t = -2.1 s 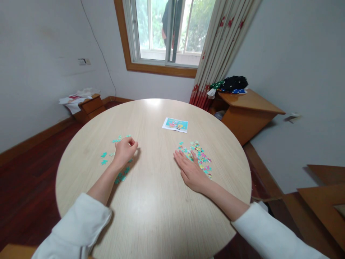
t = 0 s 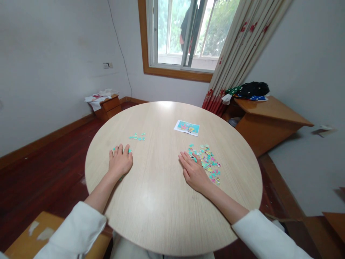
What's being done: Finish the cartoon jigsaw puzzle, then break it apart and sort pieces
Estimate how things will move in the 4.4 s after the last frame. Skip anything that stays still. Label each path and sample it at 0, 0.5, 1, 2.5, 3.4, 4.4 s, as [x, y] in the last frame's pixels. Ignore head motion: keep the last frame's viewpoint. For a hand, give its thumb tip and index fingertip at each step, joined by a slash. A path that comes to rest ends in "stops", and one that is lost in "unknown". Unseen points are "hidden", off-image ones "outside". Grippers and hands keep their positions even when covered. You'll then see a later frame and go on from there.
pile of multicolored puzzle pieces: [208, 162] [208, 162] [208, 162] [208, 162] [201, 154] [200, 152]
left hand: [130, 153]/[127, 146] [130, 153]/[128, 148] [132, 154]/[128, 148] [158, 141]/[149, 135] [196, 166]/[190, 153] [170, 145]/[168, 148]
right hand: [186, 168]/[178, 157] [187, 167]/[178, 156] [186, 167]/[178, 157] [186, 165]/[180, 156] [196, 161]/[200, 150] [204, 151]/[201, 148]

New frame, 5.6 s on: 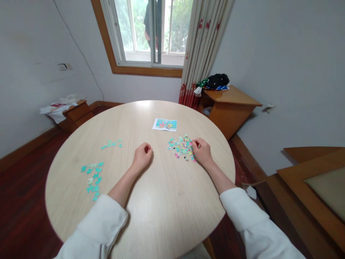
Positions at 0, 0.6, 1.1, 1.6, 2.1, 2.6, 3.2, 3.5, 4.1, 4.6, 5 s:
small pale patterned puzzle piece: hidden hidden hidden hidden hidden hidden [198, 157] [200, 158] [197, 158] [156, 149] [152, 152]
right hand: [193, 142]/[191, 145] [200, 142]/[198, 142] [198, 163]/[197, 159] [197, 161]/[197, 158] [196, 160]/[199, 158] [195, 159]/[200, 158] [195, 159]/[200, 157] [197, 159]/[201, 158] [196, 159]/[201, 159] [155, 150]/[158, 150] [149, 153]/[153, 153]

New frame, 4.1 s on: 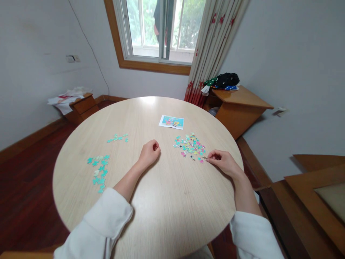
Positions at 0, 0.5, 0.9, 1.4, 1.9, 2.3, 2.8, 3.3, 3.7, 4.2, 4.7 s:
small pale patterned puzzle piece: [205, 158] [163, 145] [158, 149] [156, 154] stops
left hand: [158, 149]/[158, 149] [156, 142]/[156, 144] [158, 148]/[157, 148] [154, 153]/[157, 154] [153, 154]/[156, 155] [154, 154]/[156, 155] [154, 154]/[156, 155] [153, 153]/[155, 154] [155, 153]/[155, 154] [156, 157]/[156, 155] [156, 157]/[156, 155]
right hand: [204, 159]/[209, 159] [162, 147]/[165, 147] [156, 149]/[160, 150] [165, 141]/[167, 142] [180, 141]/[182, 141] [181, 147]/[179, 134] [194, 149]/[192, 140] [196, 156]/[196, 153] [195, 156]/[196, 152] [194, 152]/[193, 148] [194, 151]/[193, 148]

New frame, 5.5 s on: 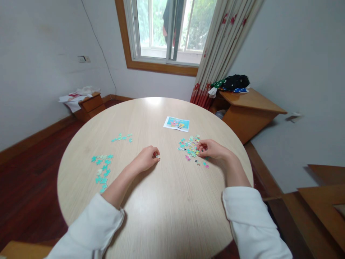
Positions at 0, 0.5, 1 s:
small yellowish puzzle piece: [197, 153] [192, 146] [164, 153]
right hand: [198, 156]/[199, 151] [192, 145]/[191, 143] [165, 151]/[165, 153]

